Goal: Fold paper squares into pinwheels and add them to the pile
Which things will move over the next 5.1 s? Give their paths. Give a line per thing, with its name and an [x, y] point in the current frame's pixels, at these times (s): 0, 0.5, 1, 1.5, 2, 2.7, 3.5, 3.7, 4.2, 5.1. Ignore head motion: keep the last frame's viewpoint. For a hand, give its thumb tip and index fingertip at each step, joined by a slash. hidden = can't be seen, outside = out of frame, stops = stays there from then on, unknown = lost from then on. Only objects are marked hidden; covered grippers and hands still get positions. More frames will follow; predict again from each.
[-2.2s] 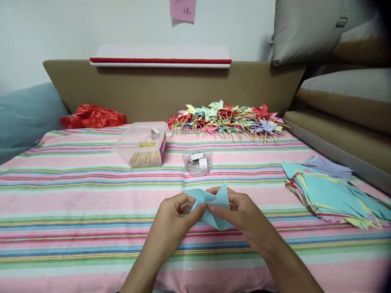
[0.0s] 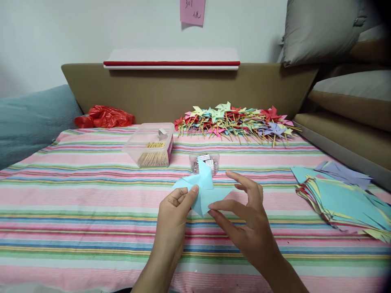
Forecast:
light blue paper pinwheel: [202, 190] [206, 189] [208, 189] [209, 189] [207, 188] [140, 174] [127, 167] [131, 166] [150, 164] [208, 164]
left hand: [200, 186]/[197, 199] [207, 192]/[205, 199] [209, 193]/[204, 202] [211, 194]/[208, 202] [207, 192]/[203, 199] [140, 176]/[138, 181] [123, 169]/[127, 176] [127, 167]/[132, 172] [149, 165]/[152, 169] [209, 165]/[205, 168]
right hand: [216, 207]/[211, 209] [216, 197]/[216, 201] [216, 197]/[220, 204] [216, 196]/[221, 203] [215, 197]/[218, 202] [227, 172]/[224, 176] [195, 169]/[197, 165] [194, 168]/[196, 164] [241, 188]/[239, 193] [242, 207]/[235, 195]

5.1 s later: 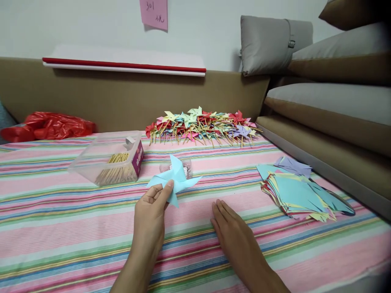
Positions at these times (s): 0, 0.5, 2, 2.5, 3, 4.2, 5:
light blue paper pinwheel: [175, 180] [179, 182] [197, 193] [198, 192] [197, 192] [202, 194] [199, 214]
left hand: [174, 182]/[172, 185] [178, 185]/[176, 188] [196, 197]/[191, 209] [197, 197]/[192, 210] [197, 197]/[191, 211] [202, 200]/[201, 197] [189, 217]/[199, 212]
right hand: [215, 218]/[209, 205] [221, 200]/[218, 198] [206, 200]/[201, 204] [205, 199]/[201, 204] [204, 200]/[200, 204] [207, 196]/[217, 186] [208, 207]/[203, 212]

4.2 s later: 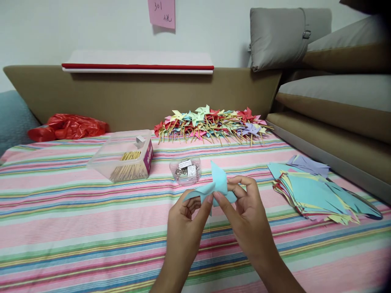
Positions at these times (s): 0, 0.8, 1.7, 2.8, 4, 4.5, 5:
light blue paper pinwheel: [213, 190] [211, 210] [211, 175] [212, 168] [190, 203] stops
wooden stick: hidden hidden hidden hidden [185, 193] [186, 198] [189, 201]
left hand: [214, 195]/[213, 193] [201, 212]/[211, 207] [55, 169]/[61, 169] [134, 137]/[129, 134] [182, 206]/[183, 217] [175, 209]/[180, 208] [172, 213]/[181, 211]
right hand: [219, 192]/[228, 183] [220, 203]/[216, 207] [210, 175]/[211, 171] [212, 174]/[213, 171] [195, 201]/[200, 200] [201, 197]/[194, 195] [203, 197]/[196, 198]

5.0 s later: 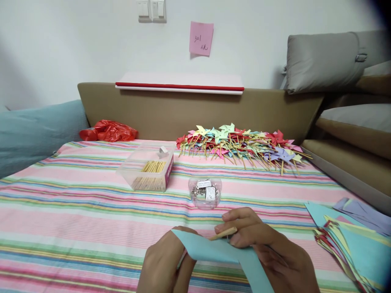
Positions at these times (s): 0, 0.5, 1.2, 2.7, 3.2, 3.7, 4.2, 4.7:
light blue paper pinwheel: [225, 252] [225, 253] [225, 250] [240, 279] [241, 281] stops
wooden stick: [214, 238] [214, 238] [212, 236] [226, 266] [230, 266] stops
left hand: [194, 247]/[204, 249] [190, 247]/[203, 246] [185, 251]/[201, 246] [196, 266]/[201, 250] [195, 273]/[204, 254] [194, 276]/[203, 255] stops
right hand: [244, 251]/[234, 250] [247, 251]/[233, 247] [231, 241]/[235, 244] [267, 273]/[249, 282] [254, 284]/[243, 279] [257, 286]/[247, 275] [250, 283]/[233, 268] [240, 271]/[231, 272]

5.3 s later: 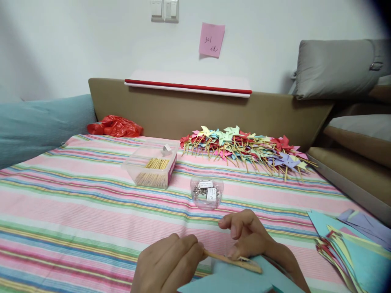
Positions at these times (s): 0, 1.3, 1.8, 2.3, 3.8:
light blue paper pinwheel: [241, 278] [206, 179] [308, 150] [276, 163] [276, 163]
light blue paper square: [369, 261] [369, 261] [369, 261] [369, 261] outside
wooden stick: [229, 260] [215, 210] [314, 182] [286, 180] [286, 180]
left hand: [197, 265]/[203, 250] [208, 218]/[205, 226] unknown
right hand: [245, 259]/[227, 264] [221, 225]/[217, 246] [309, 181]/[303, 192] [298, 186]/[297, 188] [390, 274]/[382, 267]

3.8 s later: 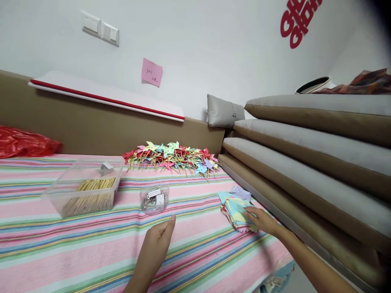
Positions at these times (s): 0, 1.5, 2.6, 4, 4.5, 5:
light blue paper square: [242, 212] [170, 210] [156, 211] [160, 211] [166, 212] [165, 212]
left hand: [177, 218]/[161, 236] [165, 216]/[169, 220] [158, 213]/[161, 218] [164, 216]/[164, 224] [168, 220]/[169, 230] [167, 220]/[165, 233]
right hand: [241, 211]/[241, 210] [173, 215]/[171, 211] [164, 232]/[160, 236] [169, 221]/[164, 226] [172, 219]/[171, 221] [171, 220]/[170, 222]

